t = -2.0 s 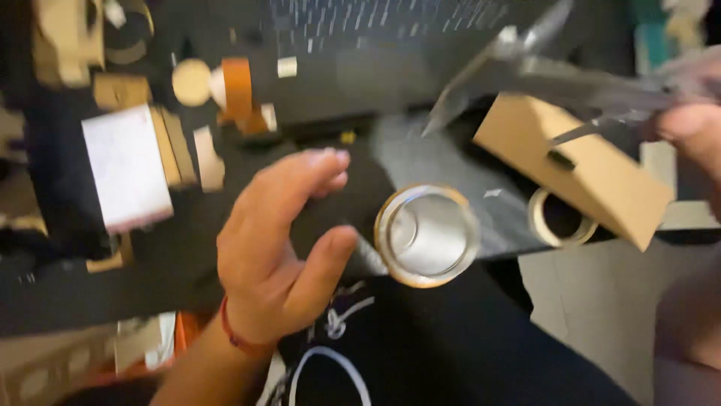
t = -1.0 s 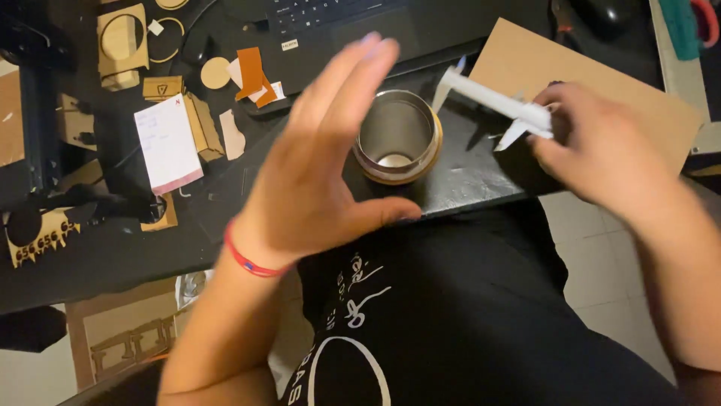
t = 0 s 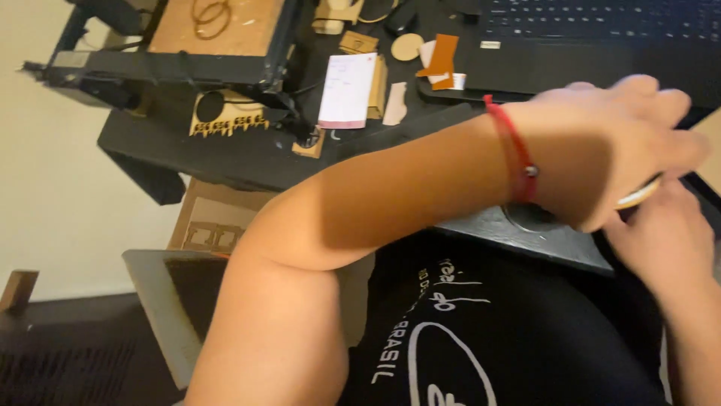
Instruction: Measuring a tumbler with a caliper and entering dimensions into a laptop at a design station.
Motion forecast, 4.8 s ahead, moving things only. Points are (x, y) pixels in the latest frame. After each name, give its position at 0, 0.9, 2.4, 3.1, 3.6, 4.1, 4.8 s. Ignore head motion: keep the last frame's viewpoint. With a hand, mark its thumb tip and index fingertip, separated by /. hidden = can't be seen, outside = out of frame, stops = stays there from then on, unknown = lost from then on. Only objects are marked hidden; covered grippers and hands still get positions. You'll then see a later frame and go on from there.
thin wooden ring: (633, 196) (644, 191) (498, 187) stops
left hand: (604, 191)/(675, 165) (634, 188)/(660, 171) (509, 215)/(527, 173) (499, 196)/(510, 169) stops
right hand: (595, 201)/(635, 176) (509, 219)/(535, 208) outside outside outside outside outside

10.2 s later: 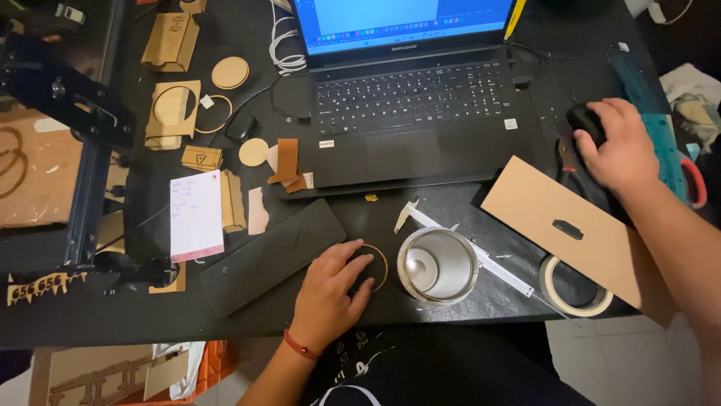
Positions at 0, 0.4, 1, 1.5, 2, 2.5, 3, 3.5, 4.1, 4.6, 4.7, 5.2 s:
left hand: (369, 281)/(370, 258) (369, 281)/(370, 258) (369, 280)/(369, 258) (369, 281)/(369, 258) (369, 281)/(370, 258) (370, 280)/(370, 257) (369, 280)/(371, 257) (370, 279)/(370, 257) (368, 278)/(369, 259) (332, 166)/(324, 139) (339, 167)/(328, 141) (346, 149)/(329, 117)
right hand: (581, 133)/(590, 107) (581, 133)/(588, 110) (582, 133)/(587, 110) (582, 134)/(590, 110) (582, 134)/(591, 110) (582, 134)/(593, 108) (580, 136)/(591, 108) (582, 134)/(590, 109) (579, 133)/(586, 112) (522, 124)/(528, 87) (457, 133)/(457, 91) (384, 127)/(395, 91)

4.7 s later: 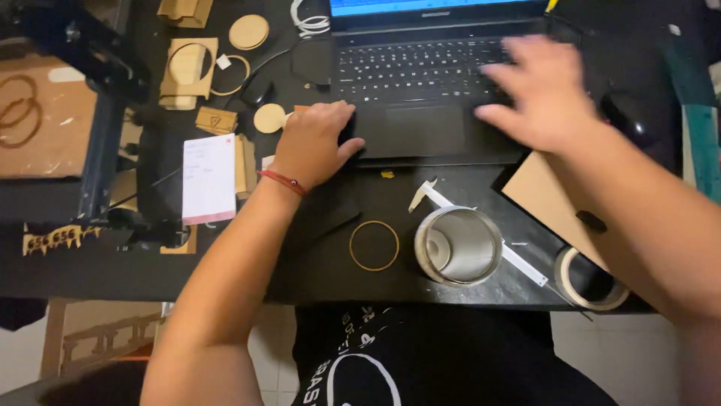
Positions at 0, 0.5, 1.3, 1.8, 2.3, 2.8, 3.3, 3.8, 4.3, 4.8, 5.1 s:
left hand: (360, 140)/(350, 112) (368, 123)/(352, 86) (354, 191)/(344, 150) (365, 277)/(362, 255) stops
right hand: (487, 112)/(492, 67) (410, 101)/(424, 63) (604, 107)/(627, 68) (617, 117)/(625, 93) stops

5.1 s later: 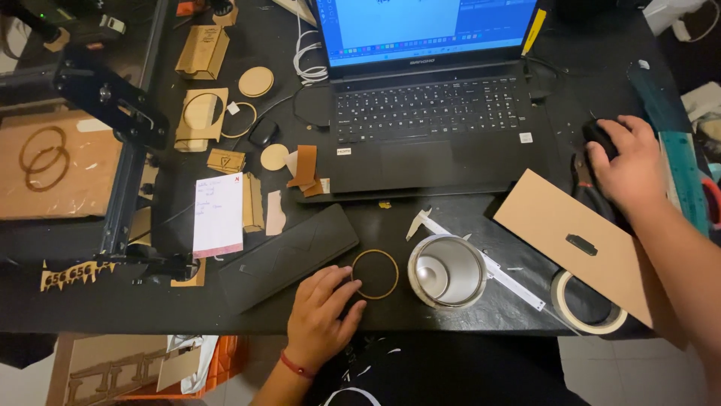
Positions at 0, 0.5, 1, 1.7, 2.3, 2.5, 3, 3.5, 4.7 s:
left hand: (363, 300)/(359, 283) (364, 299)/(359, 283) (363, 300)/(360, 284) (364, 299)/(360, 284) (364, 299)/(360, 284) (364, 299)/(360, 283) (364, 299)/(360, 284) (371, 273)/(367, 253) (498, 143)/(498, 115)

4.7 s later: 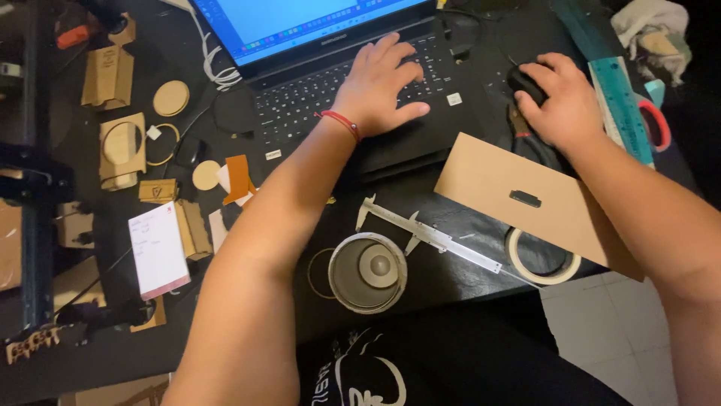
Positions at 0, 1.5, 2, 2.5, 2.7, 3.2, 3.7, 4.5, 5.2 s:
black computer mouse: (527, 87) (535, 84) (536, 84) (539, 85) (539, 82) stops
left hand: (425, 108)/(419, 77) (322, 317)/(314, 290) stops

